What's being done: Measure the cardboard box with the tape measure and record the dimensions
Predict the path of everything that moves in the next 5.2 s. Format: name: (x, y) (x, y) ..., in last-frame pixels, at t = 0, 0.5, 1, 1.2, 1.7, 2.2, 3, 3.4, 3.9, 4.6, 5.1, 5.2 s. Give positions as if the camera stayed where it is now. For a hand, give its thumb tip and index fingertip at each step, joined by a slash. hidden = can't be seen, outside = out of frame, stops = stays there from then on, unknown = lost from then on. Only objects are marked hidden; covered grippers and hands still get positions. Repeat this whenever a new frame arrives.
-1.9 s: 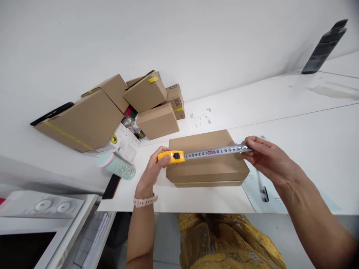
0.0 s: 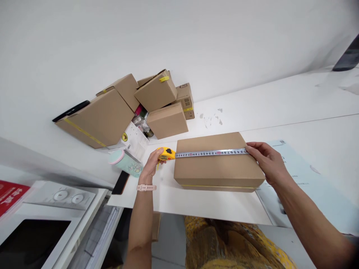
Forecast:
yellow tape measure: (167, 154) (167, 155) (167, 154) (167, 155) (203, 210) (250, 220) (243, 221) (201, 195) (167, 174) (233, 211) (230, 214) (228, 213)
cardboard box with yellow tape stripe: (218, 161) (218, 161) (218, 161) (218, 161) (218, 161) (218, 161) (218, 161) (218, 161) (214, 154) (210, 146) stops
left hand: (164, 148)/(167, 154) (165, 148)/(167, 154) (164, 148)/(167, 155) (164, 148)/(167, 154) (207, 223)/(211, 191) (245, 211)/(253, 210) (233, 213)/(236, 201) unknown
right hand: (244, 145)/(245, 146) (245, 145)/(246, 147) (244, 145)/(246, 147) (244, 145)/(247, 152) (249, 122)/(252, 130) (215, 133)/(223, 136) (226, 121)/(225, 125) (275, 164)/(260, 155) (235, 129)/(234, 130) (231, 121)/(219, 113) (229, 121)/(216, 122) (229, 121)/(215, 122)

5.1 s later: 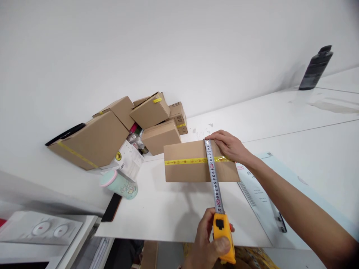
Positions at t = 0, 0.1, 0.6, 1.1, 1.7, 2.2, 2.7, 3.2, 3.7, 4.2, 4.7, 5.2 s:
yellow tape measure: (223, 237) (222, 237) (221, 229) (221, 229) (222, 230) (197, 247) (221, 262) (196, 189) (182, 161) stops
cardboard box with yellow tape stripe: (200, 161) (200, 162) (200, 161) (200, 161) (200, 161) (190, 164) stops
black and clear pen: (277, 215) (277, 215) (277, 215) (277, 215) (277, 215) (277, 215) (277, 215) (277, 204) (287, 205) (291, 208) (287, 200) (283, 204)
left hand: (228, 244)/(225, 220) (227, 243)/(224, 218) (227, 242)/(223, 214) (227, 243)/(223, 214) (228, 242)/(223, 213) outside/(196, 222) outside/(221, 237) (203, 198)/(193, 175) (207, 181)/(205, 167) (279, 253)/(273, 226) (274, 243)/(273, 225) (270, 241)/(273, 226)
right hand: (216, 138)/(204, 139) (216, 139)/(204, 140) (216, 138)/(205, 140) (216, 138)/(205, 140) (216, 138)/(205, 139) (213, 176)/(202, 173) (266, 172)/(255, 167) (267, 195)/(268, 196) (282, 191)/(271, 186) (269, 194)/(257, 197) (255, 197)/(262, 204) (255, 201)/(263, 208)

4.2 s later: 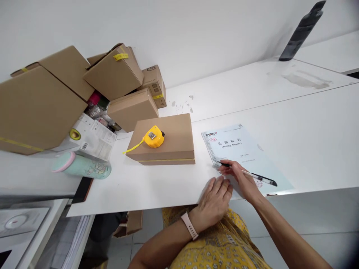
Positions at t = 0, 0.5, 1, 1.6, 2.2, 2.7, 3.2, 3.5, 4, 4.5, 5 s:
left hand: (232, 203)/(231, 185) (229, 197)/(231, 184) (227, 196)/(231, 185) stops
right hand: (232, 162)/(223, 165) (221, 165)/(225, 170) (221, 168)/(226, 173) (221, 169)/(225, 174) (221, 167)/(226, 173) stops

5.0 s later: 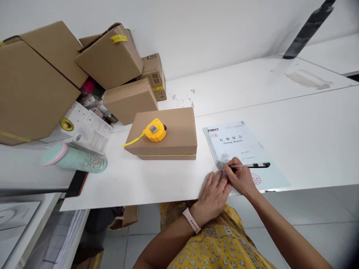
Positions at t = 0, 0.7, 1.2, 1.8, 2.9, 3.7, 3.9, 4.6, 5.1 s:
yellow tape measure: (155, 131) (155, 131) (155, 131) (155, 131) (155, 130) (148, 173) (170, 175) (123, 160) (124, 157)
cardboard box with yellow tape stripe: (163, 134) (163, 134) (163, 134) (163, 134) (163, 134) (183, 150) (180, 153) stops
black and clear pen: (246, 166) (248, 166) (248, 165) (247, 165) (245, 183) stops
left hand: (226, 192)/(231, 181) (227, 192)/(231, 181) (226, 192)/(231, 181) (227, 193)/(232, 180) (163, 133)/(152, 122) (128, 173)/(154, 161) (160, 175)/(173, 165) (117, 151)/(125, 155) (118, 148)/(129, 152)
right hand: (224, 164)/(229, 170) (225, 164)/(230, 170) (225, 164)/(230, 170) (225, 164)/(230, 170) (194, 162)/(199, 140) (226, 149)/(215, 150) (193, 157)/(192, 176) (211, 123)/(218, 133) (206, 126)/(212, 137)

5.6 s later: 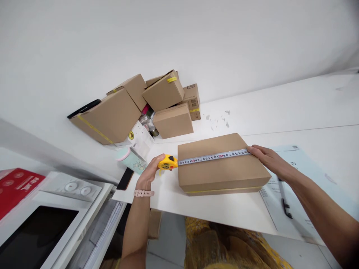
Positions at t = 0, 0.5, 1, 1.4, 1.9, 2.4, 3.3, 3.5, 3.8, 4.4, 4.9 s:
yellow tape measure: (168, 163) (168, 166) (247, 216) (257, 219) (249, 217) (176, 207) (236, 226) (234, 229) (233, 228) (234, 229) (191, 228)
cardboard box with yellow tape stripe: (220, 164) (220, 164) (220, 164) (220, 164) (220, 164) (220, 164) (212, 153) (212, 153) (211, 152) (211, 153) (210, 169)
left hand: (166, 154)/(171, 159) (169, 165)/(173, 159) (253, 221)/(250, 202) (260, 217)/(257, 202) (254, 221)/(251, 201) (172, 210)/(172, 189) (249, 238)/(241, 206) (247, 241)/(239, 210) (244, 238)/(238, 210) (243, 242)/(238, 209) (192, 244)/(198, 202)
right hand: (245, 148)/(250, 157) (249, 140)/(256, 150) (214, 134)/(222, 139) (215, 136)/(221, 141) (219, 129)/(220, 134) (266, 168)/(252, 157) (236, 126)/(224, 122) (235, 129)/(220, 125) (235, 130)/(220, 130) (235, 131)/(220, 131) (243, 149)/(228, 142)

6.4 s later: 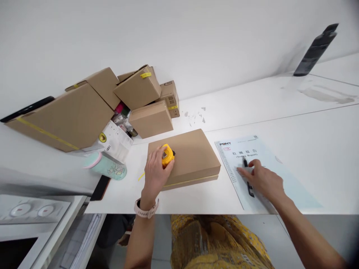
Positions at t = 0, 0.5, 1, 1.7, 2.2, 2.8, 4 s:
black and clear pen: (248, 176) (249, 172) (259, 181) (266, 182) (263, 182) stops
left hand: (169, 159)/(167, 148) (253, 225)/(244, 195) (247, 214)/(243, 195) (244, 212)/(243, 193) stops
right hand: (242, 166)/(249, 168) (255, 172)/(246, 168) (241, 169)/(237, 167) (237, 178)/(244, 185) stops

